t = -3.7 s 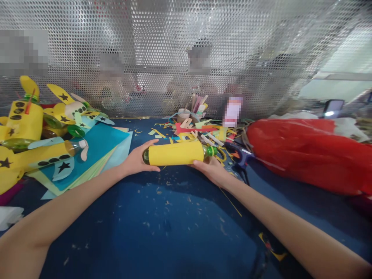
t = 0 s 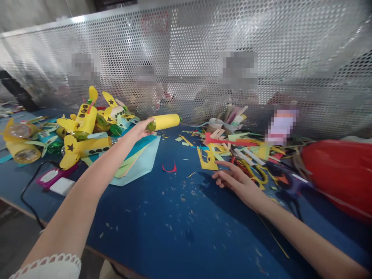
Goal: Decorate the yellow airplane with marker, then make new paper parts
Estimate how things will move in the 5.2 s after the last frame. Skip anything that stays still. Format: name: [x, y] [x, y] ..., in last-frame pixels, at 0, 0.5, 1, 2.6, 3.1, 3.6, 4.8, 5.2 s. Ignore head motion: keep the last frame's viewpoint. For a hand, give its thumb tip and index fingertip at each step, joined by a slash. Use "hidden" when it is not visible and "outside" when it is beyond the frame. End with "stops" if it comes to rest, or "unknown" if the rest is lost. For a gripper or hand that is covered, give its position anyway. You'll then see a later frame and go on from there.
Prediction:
turquoise paper sheet: [128, 139] [128, 139] [130, 136] [185, 171] [208, 173] [204, 168] [206, 162] [205, 159]
yellow bottle airplane with light blue star wings: [90, 147] [90, 147] [90, 147] [111, 143] [97, 139] stops
left hand: [155, 118]/[155, 121] [153, 142]/[148, 138] [150, 138]/[148, 141] [134, 152]/[139, 144] [170, 160]/[177, 150] [180, 166]/[184, 157] [195, 186]/[191, 178] [187, 172]/[186, 163]
right hand: [220, 171]/[214, 163] [219, 172]/[213, 166] [217, 174]/[211, 170] [231, 179]/[219, 173] [251, 171]/[241, 163] [246, 162]/[243, 145] [215, 192]/[214, 186] [223, 178]/[226, 172]

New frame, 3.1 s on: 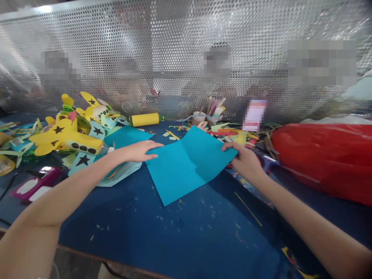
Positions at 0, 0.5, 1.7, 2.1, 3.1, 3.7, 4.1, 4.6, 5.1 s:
turquoise paper sheet: [189, 163] [186, 158] [186, 152] [186, 150] stops
left hand: [157, 156]/[164, 145] [167, 160]/[171, 151] [182, 177]/[178, 170] [175, 165]/[173, 157] [166, 161]/[167, 155] [168, 162]/[170, 162] [167, 162]/[169, 163] [169, 164]/[182, 166] [172, 166]/[183, 169]
right hand: [230, 157]/[221, 151] [225, 149]/[222, 134] [200, 180]/[199, 175] [207, 166]/[209, 161] [202, 165]/[213, 164] [203, 166]/[212, 168] stops

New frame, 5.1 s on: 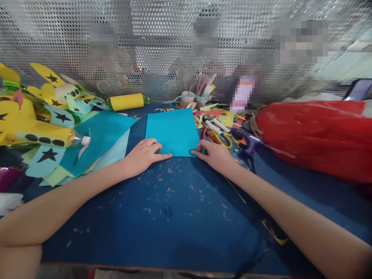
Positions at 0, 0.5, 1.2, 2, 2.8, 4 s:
left hand: [158, 154]/[171, 156] [156, 155]/[170, 157] [164, 163]/[172, 157] [166, 166]/[172, 157] [166, 167]/[173, 157] [154, 140]/[152, 130]
right hand: [191, 151]/[200, 153] [191, 151]/[200, 153] [200, 142]/[208, 148] [182, 165]/[175, 156] [192, 156]/[200, 163] [193, 151]/[192, 139]

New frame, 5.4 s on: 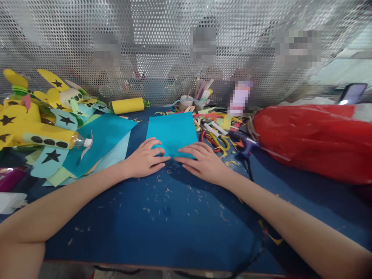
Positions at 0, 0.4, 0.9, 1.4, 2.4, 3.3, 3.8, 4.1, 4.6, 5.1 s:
left hand: [164, 164]/[170, 159] [164, 164]/[170, 159] [165, 164]/[168, 161] [164, 164]/[165, 162] [158, 157]/[156, 164] [143, 141]/[136, 154] [154, 151]/[154, 144] [155, 151]/[152, 145] [156, 159]/[154, 145] [152, 156]/[156, 143]
right hand: [185, 162]/[177, 157] [183, 167]/[174, 159] [186, 162]/[183, 162] [198, 161]/[203, 166] [188, 164]/[179, 161] [188, 164]/[179, 160] [187, 160]/[180, 145] [187, 160]/[183, 143] [187, 158]/[182, 144] [191, 158]/[180, 146]

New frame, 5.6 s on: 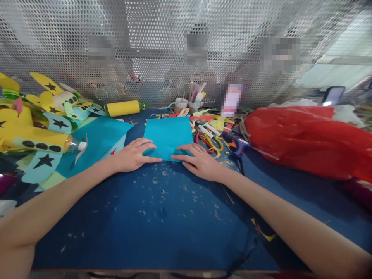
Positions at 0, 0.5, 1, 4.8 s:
left hand: [146, 157]/[162, 161] [148, 159]/[160, 161] [143, 159]/[146, 163] [128, 125]/[152, 131]
right hand: [184, 161]/[171, 158] [181, 166]/[173, 163] [186, 159]/[186, 166] [194, 148]/[190, 140]

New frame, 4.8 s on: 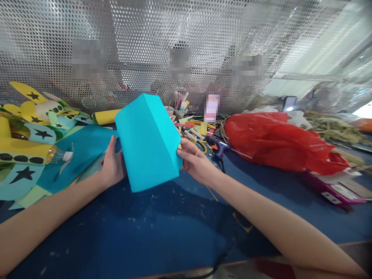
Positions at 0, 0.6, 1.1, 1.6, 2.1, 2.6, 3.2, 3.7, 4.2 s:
turquoise paper sheet: [148, 143] [153, 141] [154, 141] [151, 136] [150, 125] [155, 134] [136, 138] [138, 138] [130, 139]
red-handled scissors: hidden hidden hidden hidden hidden hidden [189, 144] [192, 135] [196, 141]
left hand: [116, 134]/[140, 138] [127, 137]/[130, 130] [121, 133]/[113, 123] [104, 128]/[129, 131] [100, 134]/[131, 128] [151, 154]/[157, 144] [151, 156]/[152, 148] [145, 152]/[141, 143] [141, 150]/[142, 148]
right hand: [177, 152]/[174, 145] [183, 138]/[181, 143] [182, 146]/[186, 141] [181, 146]/[183, 137] [184, 143]/[186, 138] [178, 145]/[178, 138] [192, 147]/[193, 143] [191, 141]/[192, 146] [189, 132]/[189, 143]

